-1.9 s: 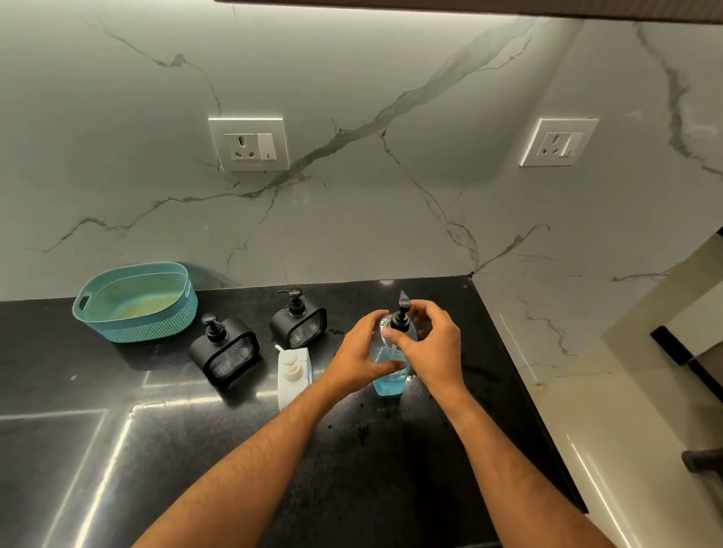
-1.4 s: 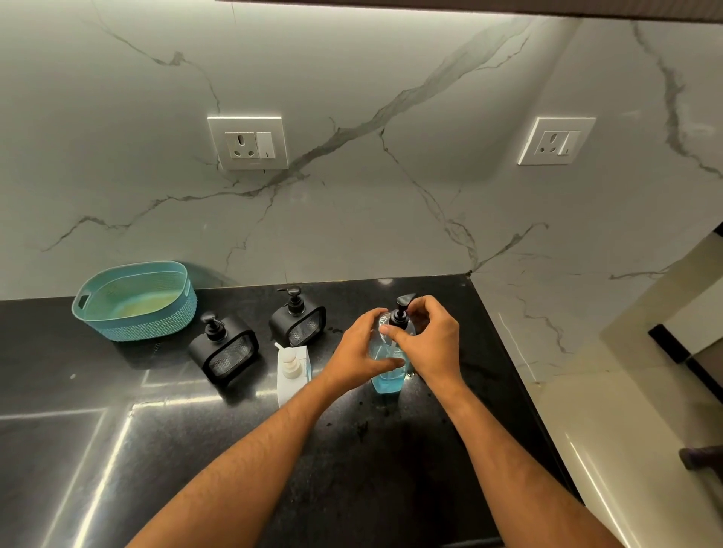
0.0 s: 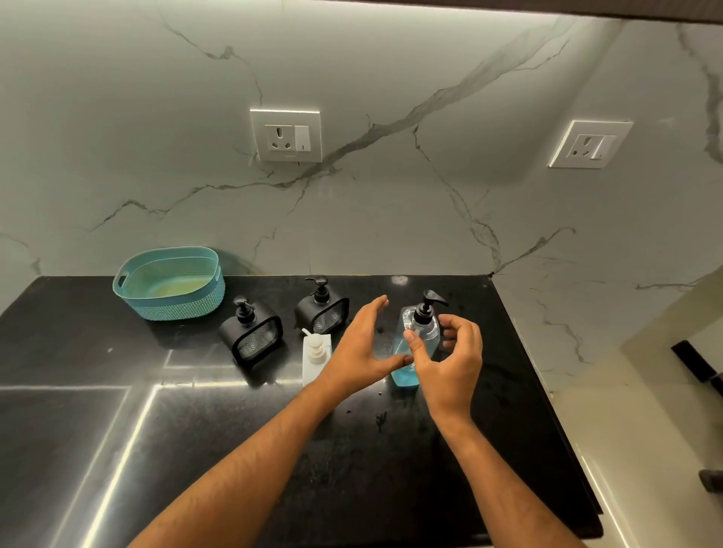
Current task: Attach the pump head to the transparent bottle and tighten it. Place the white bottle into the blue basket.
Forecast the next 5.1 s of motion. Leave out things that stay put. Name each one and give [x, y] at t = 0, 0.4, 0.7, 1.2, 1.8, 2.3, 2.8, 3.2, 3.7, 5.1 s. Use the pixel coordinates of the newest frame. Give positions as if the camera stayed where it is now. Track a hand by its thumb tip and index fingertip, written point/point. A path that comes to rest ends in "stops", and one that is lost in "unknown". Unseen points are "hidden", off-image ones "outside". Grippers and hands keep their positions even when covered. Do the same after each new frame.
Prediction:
white pump bottle: [316, 358] [316, 358] [316, 358] [318, 365] [318, 364] [318, 362] [318, 360] [318, 360] [318, 356] [201, 265]
left hand: [415, 354]/[384, 295] [361, 349]/[337, 294] [318, 364]/[292, 311] [315, 394]/[297, 341] [305, 397]/[306, 337] [303, 395]/[306, 337] [305, 390]/[307, 334] [306, 392]/[308, 335] [308, 390]/[306, 331] [197, 299]/[192, 245]
right hand: [408, 333]/[437, 320] [353, 344]/[378, 325] [316, 358]/[344, 329] [304, 385]/[338, 343] [296, 389]/[325, 347] [297, 388]/[320, 346] [297, 384]/[317, 344] [296, 385]/[317, 344] [293, 382]/[316, 339] [168, 290]/[192, 249]

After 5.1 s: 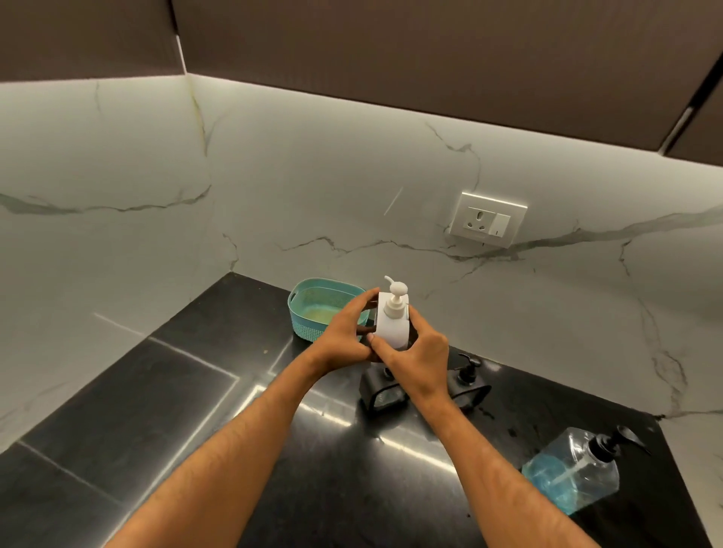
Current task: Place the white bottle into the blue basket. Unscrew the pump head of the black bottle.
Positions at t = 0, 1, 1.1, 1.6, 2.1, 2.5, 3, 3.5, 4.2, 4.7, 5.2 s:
white pump bottle: [392, 319] [352, 279] [350, 283] [351, 296] [348, 303] [349, 304] [349, 306] [350, 304] [350, 307] stops
left hand: [377, 346]/[382, 295] [341, 305]/[356, 261] [340, 308]/[357, 265] [338, 318]/[357, 282] [344, 322]/[353, 297] [349, 325]/[354, 297] [350, 325]/[352, 299] [344, 322]/[347, 298] [384, 315]/[377, 268] [466, 349]/[459, 293] [481, 392]/[466, 335]
right hand: [367, 334]/[391, 303] [338, 295]/[355, 272] [337, 299]/[355, 276] [337, 313]/[357, 293] [339, 320]/[352, 304] [341, 319]/[354, 305] [342, 319]/[353, 303] [345, 317]/[357, 301] [404, 302]/[425, 288] [486, 328]/[515, 305] [491, 374]/[511, 355]

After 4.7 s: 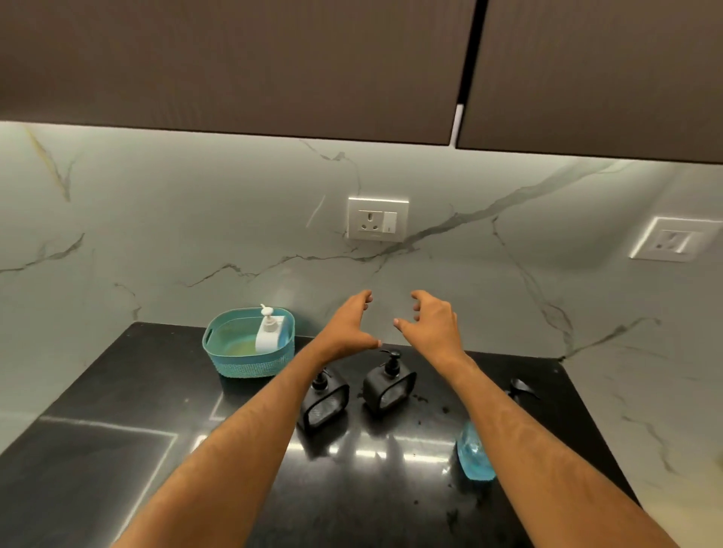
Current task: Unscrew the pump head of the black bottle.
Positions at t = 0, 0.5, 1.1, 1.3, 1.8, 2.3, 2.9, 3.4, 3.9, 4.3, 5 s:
black square bottle: [390, 386] [390, 386] [395, 379] [395, 380] [400, 383] [405, 431] [404, 471] [400, 470] [390, 467] [391, 469] [391, 473]
small black pump head: [392, 364] [392, 364] [391, 362] [391, 363] [396, 365] [402, 403] [402, 438] [402, 440] [403, 440] [400, 440] [405, 428]
left hand: [380, 344]/[366, 292] [403, 381]/[382, 330] [394, 402]/[374, 352] [388, 401]/[378, 361] [387, 402]/[388, 365] [390, 442]/[392, 399] [383, 483]/[394, 435] [382, 482]/[394, 435] [397, 476]/[401, 444] [397, 480]/[401, 441] [392, 482]/[397, 444]
right hand: [392, 320]/[415, 293] [408, 362]/[423, 339] [404, 392]/[408, 353] [403, 390]/[404, 356] [409, 391]/[410, 361] [415, 437]/[416, 400] [417, 475]/[420, 438] [403, 464]/[423, 431] [389, 458]/[405, 442] [396, 462]/[401, 415] [396, 445]/[407, 397]

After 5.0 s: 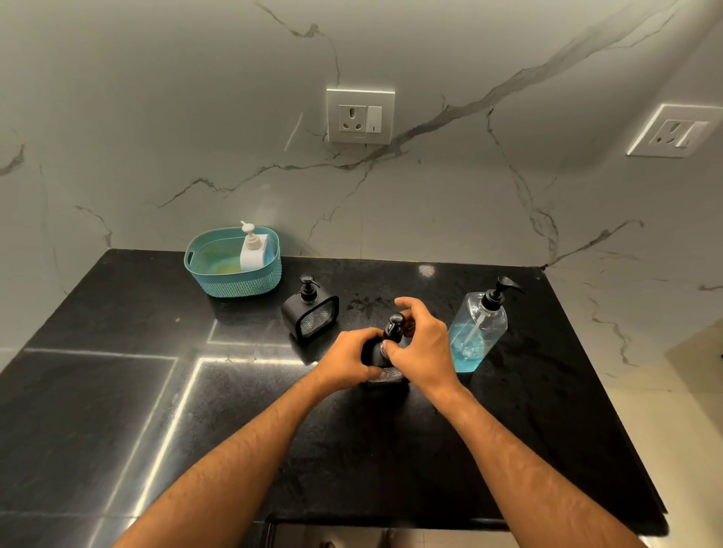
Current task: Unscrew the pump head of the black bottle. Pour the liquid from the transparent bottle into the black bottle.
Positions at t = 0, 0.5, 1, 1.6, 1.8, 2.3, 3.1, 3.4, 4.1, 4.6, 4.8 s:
black square bottle: [382, 360] [384, 355] [382, 347] [378, 344] [375, 344] [371, 351] stops
small black pump head: [394, 328] [413, 298] [440, 301] [440, 361] [443, 375] [436, 384] [433, 381] [435, 387] [440, 401] stops
left hand: [383, 376]/[387, 345] [377, 368]/[382, 333] [378, 363]/[376, 329] [395, 363]/[372, 320] [400, 364]/[373, 314] [400, 383]/[372, 319] [404, 372]/[368, 306] [431, 347]/[393, 280] [508, 346]/[470, 285] [496, 338]/[481, 294] [499, 337]/[484, 293]
right hand: [386, 343]/[396, 300] [397, 309]/[421, 271] [419, 306]/[443, 277] [432, 368]/[446, 364] [434, 382]/[445, 371] [431, 397]/[438, 380] [422, 383]/[440, 379] [436, 347]/[451, 336] [487, 295]/[518, 288] [479, 301]/[496, 283] [484, 304]/[496, 281]

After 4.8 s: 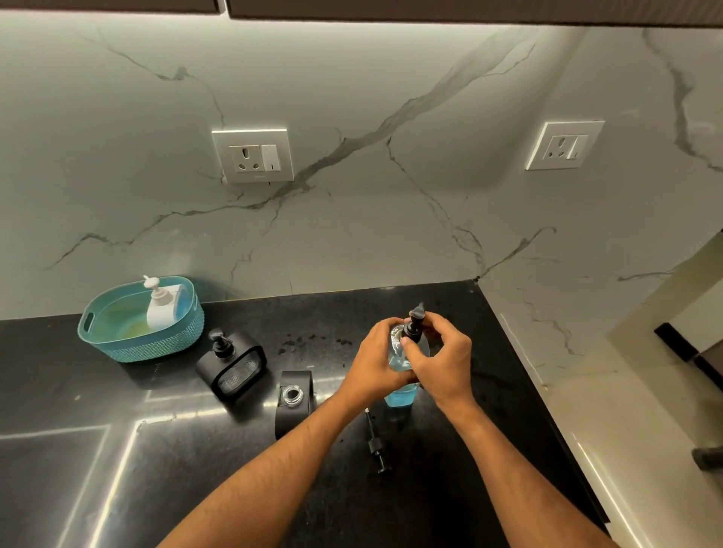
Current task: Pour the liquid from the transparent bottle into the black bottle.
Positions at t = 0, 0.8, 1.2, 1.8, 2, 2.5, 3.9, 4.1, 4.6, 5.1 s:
transparent bottle with blue liquid: [400, 364] [399, 367] [401, 368] [401, 369] [401, 369] [401, 368] [405, 382] [407, 385] [412, 388] [415, 380]
large black pump head with long tube: [415, 323] [412, 326] [411, 326] [413, 327] [414, 327] [414, 323] [464, 268] [476, 266] [523, 260] [536, 323]
left hand: [425, 371]/[407, 324] [424, 369]/[409, 323] [423, 369]/[406, 325] [425, 374]/[406, 324] [426, 373]/[406, 325] [423, 372]/[404, 325] [428, 367]/[402, 312] [428, 367]/[402, 312] [434, 365]/[408, 309] [429, 373]/[403, 317]
right hand: [404, 339]/[413, 314] [399, 341]/[410, 309] [403, 345]/[414, 308] [403, 344]/[416, 306] [392, 343]/[432, 288] [392, 341]/[441, 283] [438, 275]/[485, 235] [449, 270]/[496, 234] [487, 263]/[520, 242] [505, 313]/[531, 309]

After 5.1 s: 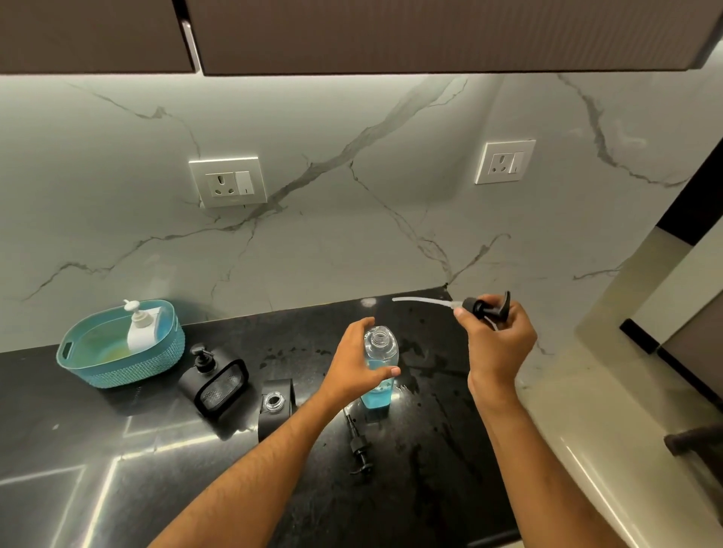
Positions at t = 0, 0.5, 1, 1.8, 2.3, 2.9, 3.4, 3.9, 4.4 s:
transparent bottle with blue liquid: [380, 366] [379, 366] [379, 365] [377, 365] [377, 365] [368, 365] [339, 356] [326, 368] [325, 372]
large black pump head with long tube: [480, 308] [457, 379] [440, 413] hidden hidden hidden [409, 415] stops
left hand: [400, 369]/[374, 320] [397, 374]/[373, 325] [394, 376]/[374, 328] [393, 375]/[369, 325] [388, 374]/[369, 327] [361, 371]/[335, 320] [309, 388]/[281, 335] [291, 431]/[268, 372] [295, 451]/[268, 374]
right hand: [459, 305]/[480, 300] [436, 380]/[456, 371] [427, 421]/[442, 411] [379, 379]/[401, 323] [371, 378]/[383, 326] [352, 378]/[370, 324] [322, 377]/[339, 311] [310, 395]/[322, 323] [311, 401]/[320, 328]

